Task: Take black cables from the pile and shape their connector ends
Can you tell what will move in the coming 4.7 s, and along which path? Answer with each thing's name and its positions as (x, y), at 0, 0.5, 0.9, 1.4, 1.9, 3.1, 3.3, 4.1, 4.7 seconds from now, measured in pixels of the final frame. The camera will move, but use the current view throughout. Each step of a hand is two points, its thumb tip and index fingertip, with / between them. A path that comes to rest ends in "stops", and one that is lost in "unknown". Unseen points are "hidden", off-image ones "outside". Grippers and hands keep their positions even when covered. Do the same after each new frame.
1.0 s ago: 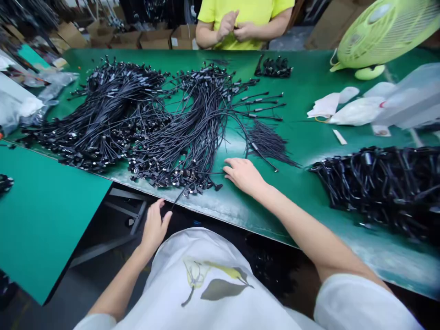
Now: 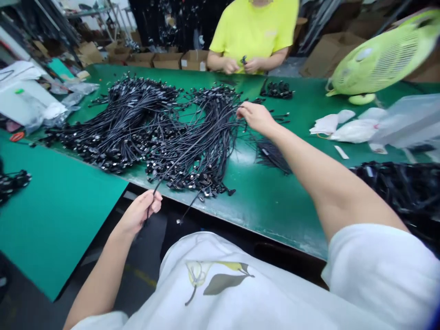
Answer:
black cable with connectors: (195, 149) (197, 188) (202, 159) (225, 172) (231, 181) (228, 201) (230, 212) (236, 199) (241, 191)
left hand: (154, 191)/(159, 198) (188, 192)/(192, 190) (159, 166)/(170, 164) (221, 184)/(223, 189) (221, 185)/(222, 200) (233, 198)/(227, 208) (230, 212)/(227, 216) (241, 200)/(235, 211) (245, 189)/(240, 199)
right hand: (241, 105)/(238, 113) (205, 192)/(211, 193) (255, 170)/(250, 170) (231, 176)/(228, 171) (241, 169)/(232, 169) (234, 200)/(228, 194) (235, 216)/(237, 214) (282, 174)/(275, 171) (307, 159)/(303, 160)

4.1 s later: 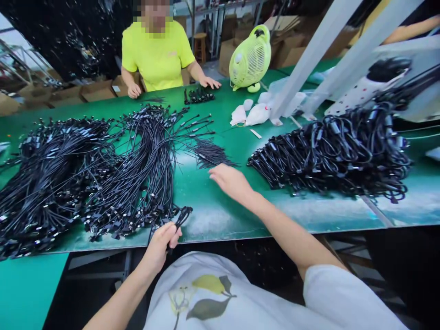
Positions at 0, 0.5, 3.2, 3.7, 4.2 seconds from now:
black cable with connectors: (178, 225) (177, 217) (181, 252) (196, 225) (227, 200)
left hand: (181, 226)/(182, 237) (176, 215)/(180, 224) (189, 263)/(191, 250) (195, 238)/(197, 220) (214, 238)/(217, 221)
right hand: (212, 179)/(208, 177) (228, 156)/(227, 156) (181, 242)/(187, 245) (194, 232)/(201, 240) (222, 192)/(218, 197)

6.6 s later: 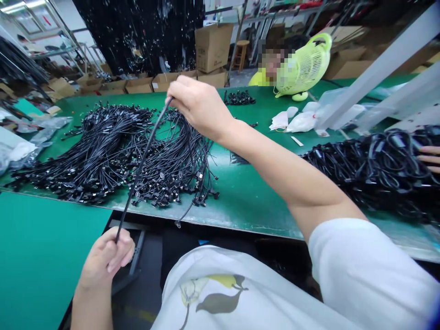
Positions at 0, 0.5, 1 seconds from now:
black cable with connectors: (140, 166) (138, 159) (194, 193)
right hand: (165, 91)/(168, 98) (213, 119)/(216, 118) (201, 191)/(207, 182)

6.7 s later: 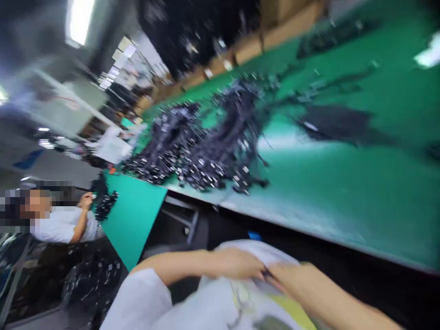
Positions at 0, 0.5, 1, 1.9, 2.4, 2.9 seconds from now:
black cable with connectors: (267, 273) (261, 249) (255, 231) (259, 192) (264, 191) (269, 190)
left hand: (274, 280)/(256, 279) (260, 252)/(252, 266) (250, 235)/(249, 250) (260, 191)/(255, 207) unknown
right hand: (258, 275)/(269, 284) (321, 250)/(309, 239) (302, 246)/(295, 244) (361, 163)/(362, 158) outside (285, 195)/(287, 206)

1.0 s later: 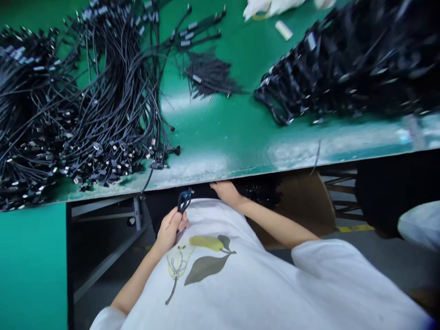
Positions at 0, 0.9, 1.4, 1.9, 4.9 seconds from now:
black cable with connectors: (183, 204) (173, 171) (177, 168) (181, 165) (163, 155)
left hand: (180, 212)/(183, 224) (174, 170)/(175, 187) unknown
right hand: (214, 189)/(211, 189) (231, 118)/(231, 113) (320, 164)/(309, 173) (195, 163)/(198, 172) unknown

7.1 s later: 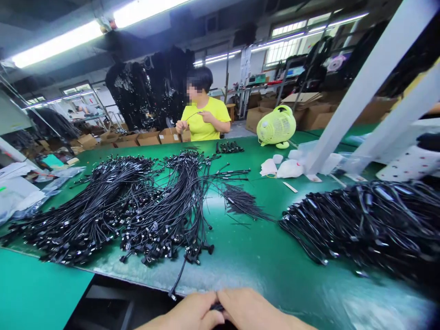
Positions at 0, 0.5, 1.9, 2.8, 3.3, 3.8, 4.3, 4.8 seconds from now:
black cable with connectors: (218, 307) (291, 242) hidden hidden hidden hidden hidden hidden
black cable with connectors: hidden hidden hidden (146, 210) (116, 199) (120, 196) (159, 227) (154, 210)
left hand: (226, 317)/(228, 316) (215, 279)/(218, 261) (150, 195)/(156, 198) (137, 203)/(151, 209) (76, 250)/(85, 260) (58, 248)/(61, 248) (134, 246)/(143, 253) (111, 235)/(119, 226)
right hand: (224, 306)/(225, 312) (296, 251)/(293, 244) (192, 187)/(191, 183) (155, 185)/(149, 190) (158, 162)/(154, 167) unknown

